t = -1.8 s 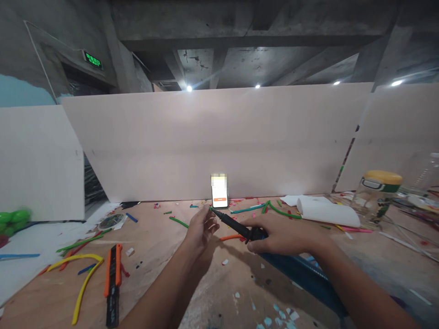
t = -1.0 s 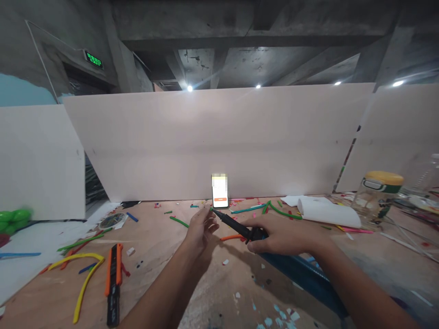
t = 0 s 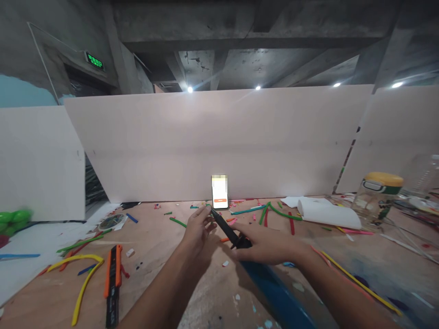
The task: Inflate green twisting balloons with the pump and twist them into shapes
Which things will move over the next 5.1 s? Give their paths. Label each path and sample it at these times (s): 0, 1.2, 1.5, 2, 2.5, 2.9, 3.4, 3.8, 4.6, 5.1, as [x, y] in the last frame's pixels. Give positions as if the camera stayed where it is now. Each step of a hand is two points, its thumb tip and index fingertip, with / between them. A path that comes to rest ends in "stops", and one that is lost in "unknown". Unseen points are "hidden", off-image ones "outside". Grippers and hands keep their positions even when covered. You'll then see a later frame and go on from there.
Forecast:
blue and black hand pump: [258, 272] [226, 276] [227, 283] [229, 285] [228, 288] stops
green twisting balloon: [182, 224] [226, 158] [241, 192] [255, 173] [255, 180] [261, 178] [259, 177] [257, 176] [212, 175] [202, 190]
left hand: [212, 206]/[213, 209] [218, 191]/[228, 197] [222, 194]/[230, 199] [226, 199]/[231, 196] [227, 200]/[230, 198] [226, 200]/[230, 199] [225, 202]/[229, 201] [227, 201]/[231, 199] [226, 199]/[231, 203] [226, 199]/[229, 199]
right hand: [235, 254]/[229, 241] [216, 165]/[204, 169] [221, 175]/[207, 169] [228, 180]/[214, 174] [225, 181]/[230, 193] [224, 181]/[241, 193] [226, 179]/[242, 192] [219, 181]/[238, 193] [224, 181]/[215, 189] [225, 185]/[221, 195]

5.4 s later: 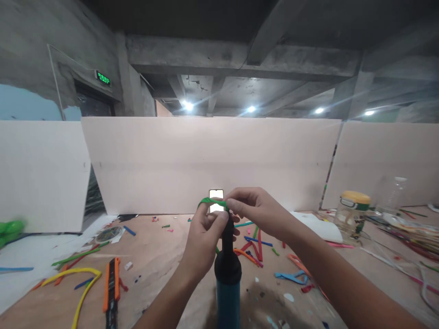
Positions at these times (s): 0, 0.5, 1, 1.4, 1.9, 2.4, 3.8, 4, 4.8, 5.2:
blue and black hand pump: [228, 282] [227, 280] [229, 281] [232, 280] [234, 278] [234, 278] [227, 268] [221, 269] [223, 272] [217, 275]
green twisting balloon: [205, 201] [202, 202] [198, 170] [207, 152] [214, 151] [214, 159] [209, 200] [207, 205] [246, 250] [256, 253]
left hand: [228, 210]/[226, 204] [230, 211]/[225, 201] [214, 165]/[226, 173] [233, 149]/[244, 167] [246, 150]/[253, 170] [251, 159]/[252, 178] [227, 192]/[232, 190] [231, 206]/[233, 199] [242, 217]/[241, 215] [232, 217]/[231, 227]
right hand: [225, 203]/[224, 210] [225, 208]/[225, 215] [228, 208]/[222, 214] [230, 206]/[222, 211] [232, 205]/[226, 215] [232, 206]/[224, 200] [220, 222]/[217, 219] [229, 216]/[228, 218] [239, 205]/[229, 208] [237, 208]/[240, 223]

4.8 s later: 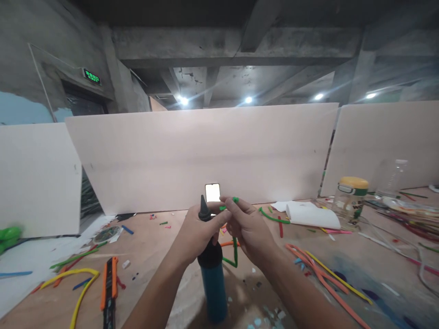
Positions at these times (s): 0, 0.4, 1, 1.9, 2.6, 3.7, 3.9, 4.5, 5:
blue and black hand pump: [212, 269] [205, 271] [183, 276] [182, 274] [180, 276] [181, 277] [181, 277] [181, 277] [145, 267]
green twisting balloon: [235, 245] [246, 247] [245, 282] [256, 290] [259, 288] [256, 286] [254, 286] [256, 284] [254, 278]
left hand: [231, 211]/[232, 209] [221, 212]/[221, 222] [222, 225]/[218, 241] [221, 222]/[219, 234] [220, 219]/[214, 238] [219, 222]/[219, 223] [220, 222]/[220, 223] [220, 223]/[219, 226] [206, 228]/[209, 226]
right hand: [227, 199]/[219, 202] [226, 202]/[230, 217] [222, 227]/[221, 236] [223, 227]/[227, 233] [221, 221]/[228, 236] [222, 216]/[226, 230] [221, 217]/[225, 229] [218, 222]/[218, 226] [228, 217]/[231, 229]

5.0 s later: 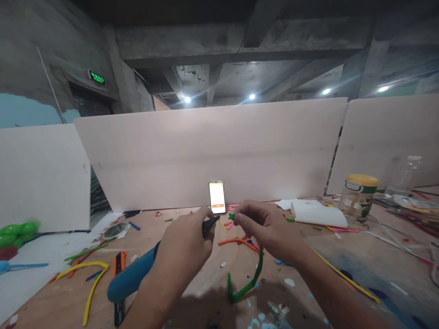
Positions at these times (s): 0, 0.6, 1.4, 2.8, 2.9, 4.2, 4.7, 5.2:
blue and black hand pump: [152, 260] [151, 266] [151, 269] [161, 260] [163, 260] [154, 240] [152, 249] [141, 239]
green twisting balloon: [258, 272] [255, 274] [255, 273] [266, 283] [265, 291] [245, 316] [241, 321] [238, 300]
left hand: [210, 224]/[213, 222] [211, 230]/[217, 232] [213, 234]/[217, 241] [233, 240]/[228, 239] [235, 247]/[229, 240] [225, 303]/[232, 259] [225, 302]/[228, 263] [213, 231]/[219, 225]
right hand: [232, 213]/[234, 225] [234, 222]/[233, 234] [233, 228]/[230, 232] [240, 230]/[225, 234] [240, 231]/[230, 237] [245, 294]/[256, 289] [229, 285]/[248, 273] [228, 240]/[227, 257]

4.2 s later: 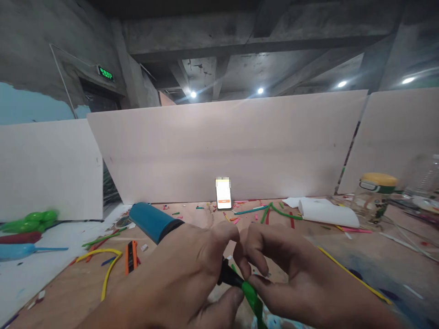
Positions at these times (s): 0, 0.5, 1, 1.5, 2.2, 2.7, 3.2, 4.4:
blue and black hand pump: [167, 230] [166, 239] [154, 229] [185, 283] [223, 309] [225, 315] outside [238, 327]
green twisting balloon: [256, 304] [252, 309] [247, 290] [255, 205] [236, 216] [239, 218] [236, 220] [221, 216]
left hand: [236, 292]/[243, 251] [236, 290]/[239, 255] [223, 224]/[228, 219] [229, 208]/[230, 227] [236, 216]/[238, 244] [237, 217]/[237, 260] [232, 219]/[235, 266] [221, 215]/[228, 222]
right hand: [255, 284]/[268, 280] [239, 275]/[259, 265] [238, 233]/[235, 250] [236, 176]/[248, 188] [251, 225]/[250, 225] [251, 223]/[251, 224] [248, 230]/[248, 230] outside/[223, 289]

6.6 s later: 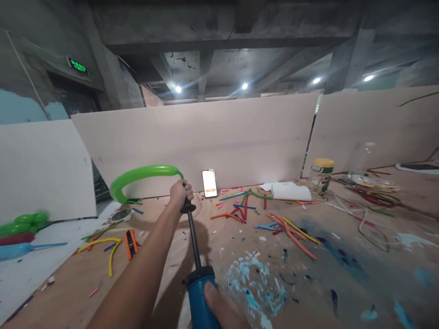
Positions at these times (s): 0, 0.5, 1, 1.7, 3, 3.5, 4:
blue and black hand pump: [201, 285] [201, 281] [208, 277] [230, 255] [294, 206] stops
green twisting balloon: [136, 174] [142, 140] [140, 147] [156, 130] [248, 129] [251, 124] [249, 125]
left hand: [190, 175]/[194, 176] [190, 175]/[193, 176] [188, 180]/[192, 180] [213, 185]/[212, 188] [207, 219]/[205, 228] stops
right hand: [204, 263]/[194, 281] [208, 264]/[197, 289] [209, 265]/[201, 284] [224, 244]/[224, 228] [222, 198]/[222, 201] stops

